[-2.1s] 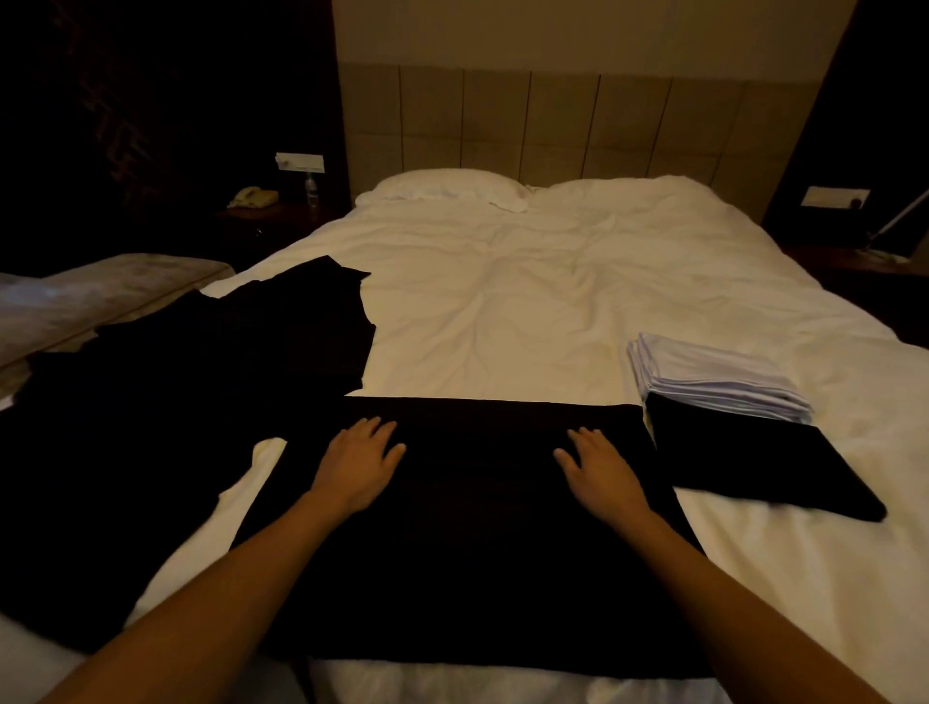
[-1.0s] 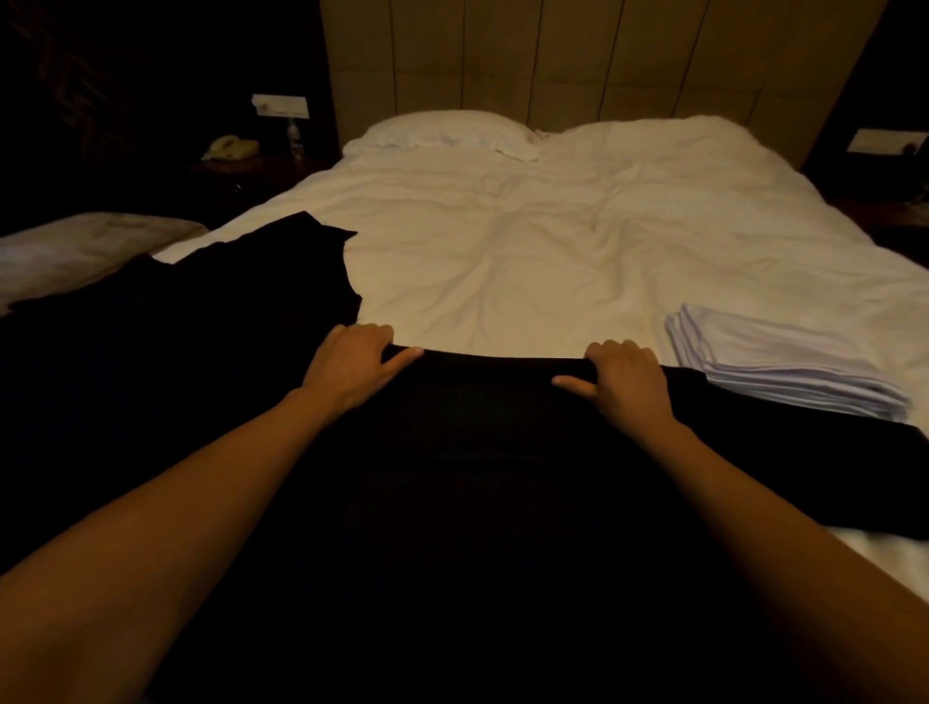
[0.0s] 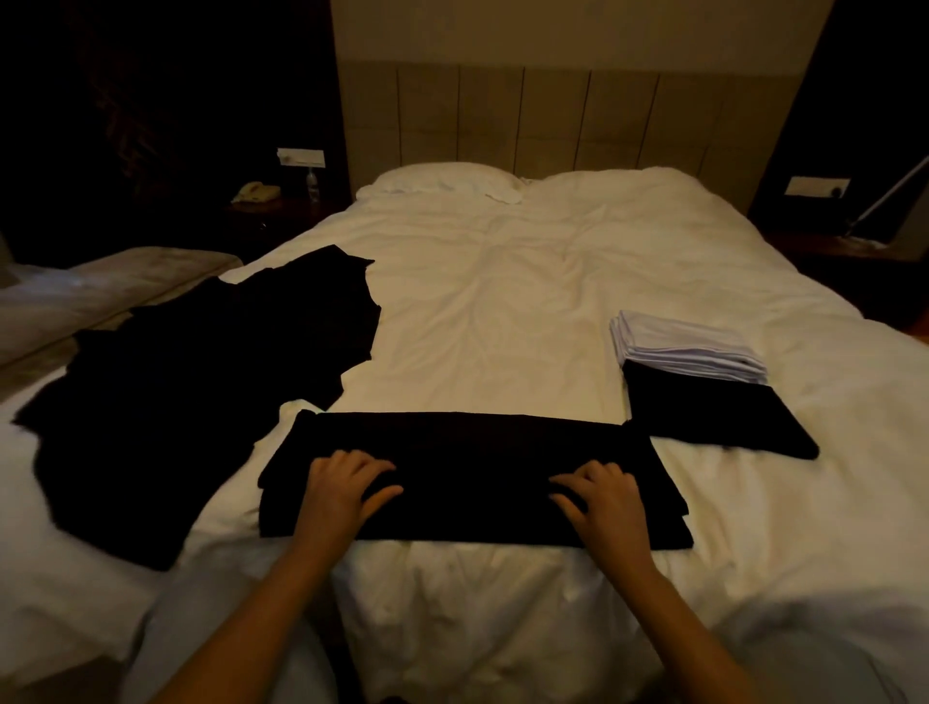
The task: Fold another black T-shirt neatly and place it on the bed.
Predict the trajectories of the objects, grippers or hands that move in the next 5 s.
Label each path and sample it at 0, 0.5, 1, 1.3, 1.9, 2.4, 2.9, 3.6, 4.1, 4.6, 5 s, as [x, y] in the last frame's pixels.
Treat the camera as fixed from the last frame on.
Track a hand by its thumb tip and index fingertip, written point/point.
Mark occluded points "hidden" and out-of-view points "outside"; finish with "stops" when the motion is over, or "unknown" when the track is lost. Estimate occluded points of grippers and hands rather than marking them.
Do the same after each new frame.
left hand: [396, 476]/[385, 465] [418, 498]/[416, 495] [520, 509]/[513, 493] [597, 471]/[595, 446] [646, 426]/[632, 434] [546, 452]/[525, 427] [341, 481]/[326, 464] [271, 512]/[267, 518] [262, 469]/[257, 457] [445, 474]/[440, 442] [518, 454]/[498, 433]
right hand: [554, 488]/[555, 483] [564, 517]/[556, 507] [629, 511]/[638, 491] [658, 508]/[668, 499] [661, 504]/[666, 497] [595, 490]/[597, 460] [400, 483]/[413, 446] [295, 425]/[316, 431] [334, 431]/[342, 412] [496, 461]/[512, 435] [602, 481]/[661, 455]

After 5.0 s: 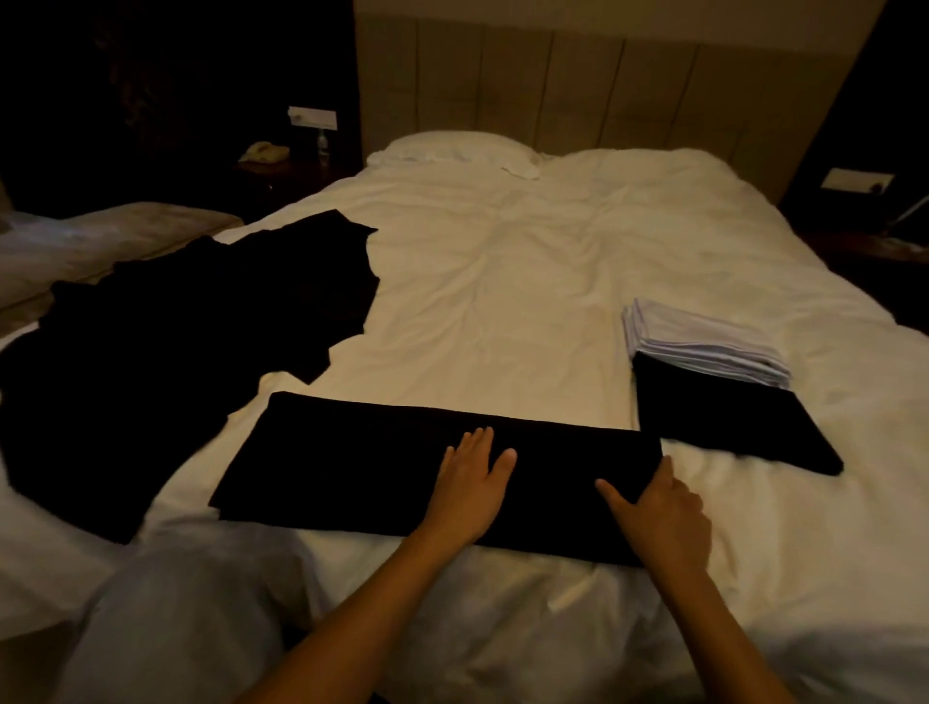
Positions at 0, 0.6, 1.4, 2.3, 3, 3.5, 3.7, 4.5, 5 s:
black T-shirt: [450, 476] [444, 468] [345, 464] [336, 464] [353, 470] [374, 465] [453, 447] [760, 403] [735, 412]
left hand: [510, 449]/[491, 423] [487, 430]/[484, 420] [254, 415]/[286, 416] [249, 447]/[247, 444] [277, 434]/[258, 413] [297, 427]/[312, 437] [370, 407]/[387, 411] [687, 354]/[694, 353] [673, 378]/[663, 369]
right hand: [601, 483]/[667, 460] [601, 421]/[592, 413] [303, 376]/[312, 370] [346, 432]/[369, 406] [406, 449]/[446, 413] [446, 445]/[449, 436] [527, 432]/[528, 423] [833, 398]/[832, 397] [806, 419]/[813, 400]

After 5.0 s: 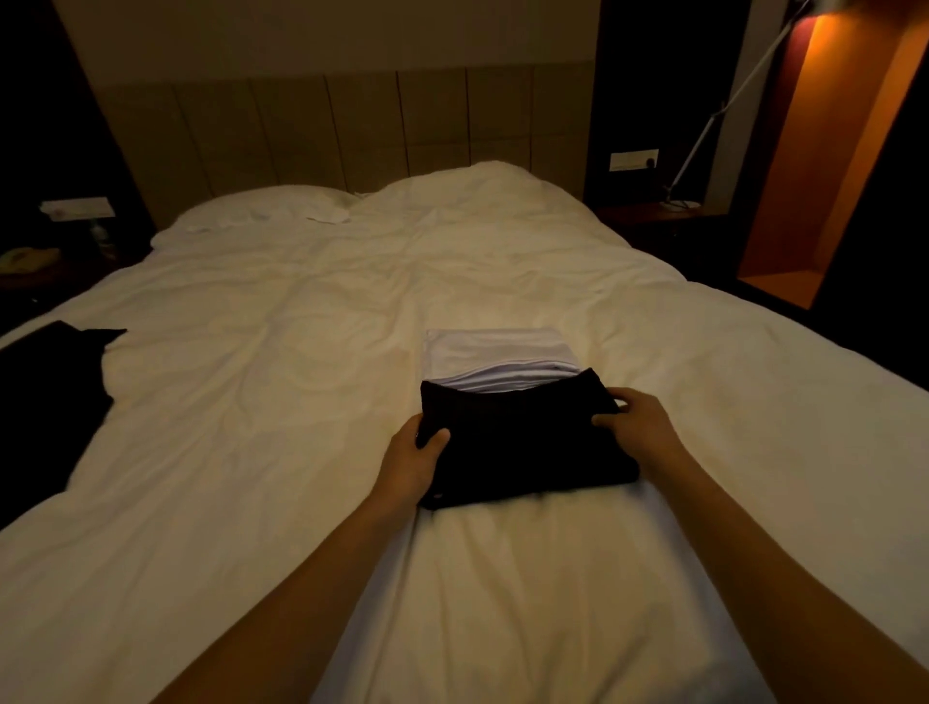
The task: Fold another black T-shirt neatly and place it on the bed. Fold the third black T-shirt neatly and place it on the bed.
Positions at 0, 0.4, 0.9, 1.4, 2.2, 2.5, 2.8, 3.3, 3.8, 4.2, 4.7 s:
black T-shirt: [523, 441] [522, 442] [534, 425] stops
black T-shirt with circular cartoon print: [44, 406] [44, 406] [44, 406] [44, 406] [44, 406] [44, 406] outside outside outside outside outside
left hand: [447, 427]/[442, 415] [467, 417]/[448, 375] [451, 436]/[435, 404] [20, 552]/[32, 465] outside outside outside outside outside outside outside
right hand: [595, 422]/[600, 396] [572, 402]/[577, 389] [521, 428]/[538, 405] [156, 510]/[209, 444] outside outside outside outside outside outside outside

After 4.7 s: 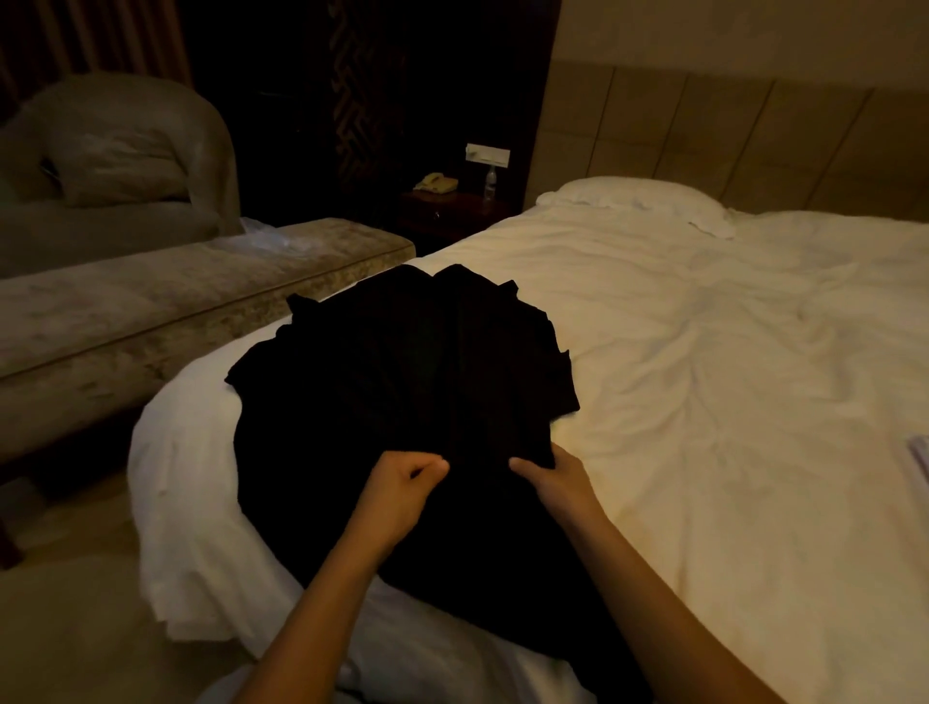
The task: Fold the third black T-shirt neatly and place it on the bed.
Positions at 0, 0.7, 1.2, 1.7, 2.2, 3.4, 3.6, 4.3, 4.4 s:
black T-shirt with circular cartoon print: [479, 479] [538, 530] [625, 661] [734, 676] [793, 646] outside outside outside outside
left hand: [447, 463]/[437, 485] [485, 471]/[507, 502] [652, 507]/[691, 538] outside outside outside outside unknown
right hand: [512, 458]/[518, 446] [555, 505]/[556, 479] outside/[698, 599] outside outside unknown

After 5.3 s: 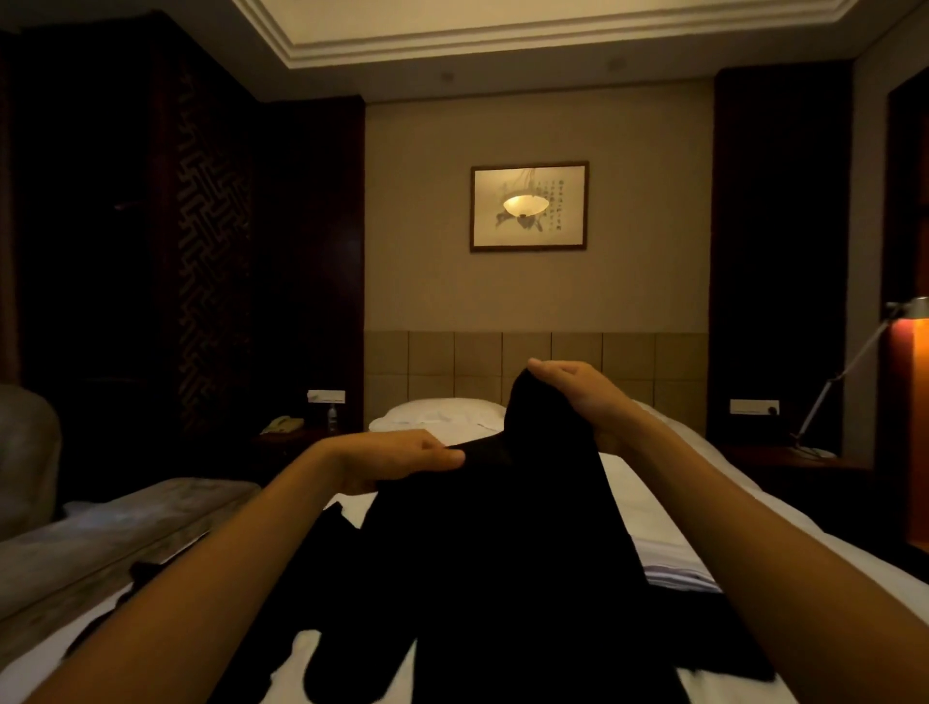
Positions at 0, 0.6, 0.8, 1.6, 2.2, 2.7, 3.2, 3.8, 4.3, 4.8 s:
black T-shirt with circular cartoon print: [515, 573] [517, 569] [462, 587] [509, 567] [507, 580] [494, 573] [501, 597] [505, 581] [492, 581] [487, 580]
left hand: [460, 452]/[462, 482] [472, 380]/[493, 409] [460, 376]/[480, 393] [476, 445]/[497, 449] [434, 415]/[452, 430] [400, 461]/[418, 462] [400, 371]/[414, 387] [407, 362]/[399, 379] [379, 329]/[395, 339] [380, 354]/[355, 372]
right hand: [523, 359]/[520, 386] [514, 379]/[517, 412] [500, 367]/[486, 389] [508, 372]/[493, 395] [543, 394]/[531, 395] [567, 359]/[548, 374] [565, 395]/[552, 414] [592, 342]/[588, 381] [603, 385]/[582, 389] [594, 365]/[584, 379]

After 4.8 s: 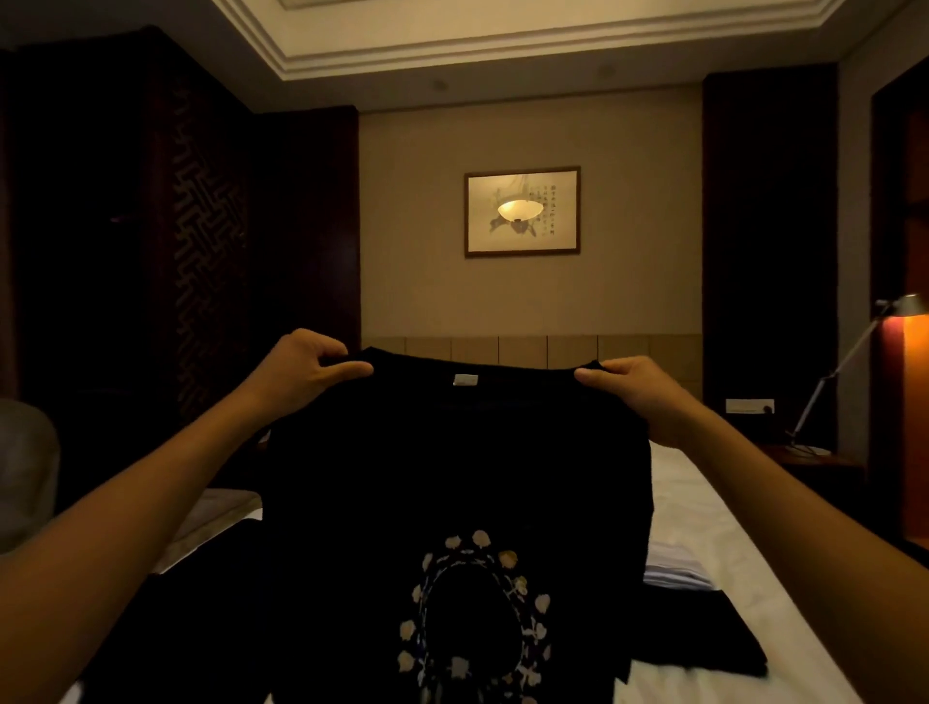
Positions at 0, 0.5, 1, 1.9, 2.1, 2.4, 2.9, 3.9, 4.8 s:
black T-shirt with circular cartoon print: [472, 581] [461, 618] [482, 644] [475, 581] [475, 573] [478, 610] [470, 631] [468, 648] [468, 648]
left hand: [370, 364]/[345, 382] [346, 375]/[363, 387] [366, 425]/[376, 427] [392, 380]/[376, 394] [402, 397]/[389, 406] [411, 455]/[395, 469] [417, 492]/[402, 500] [441, 553]/[430, 541] [407, 662]/[395, 646]
right hand: [577, 371]/[568, 385] [592, 404]/[578, 416] [602, 445]/[597, 464] [583, 385]/[595, 399] [564, 400]/[574, 412] [541, 456]/[553, 469] [515, 497]/[530, 505] [484, 550]/[494, 542] [512, 667]/[519, 646]

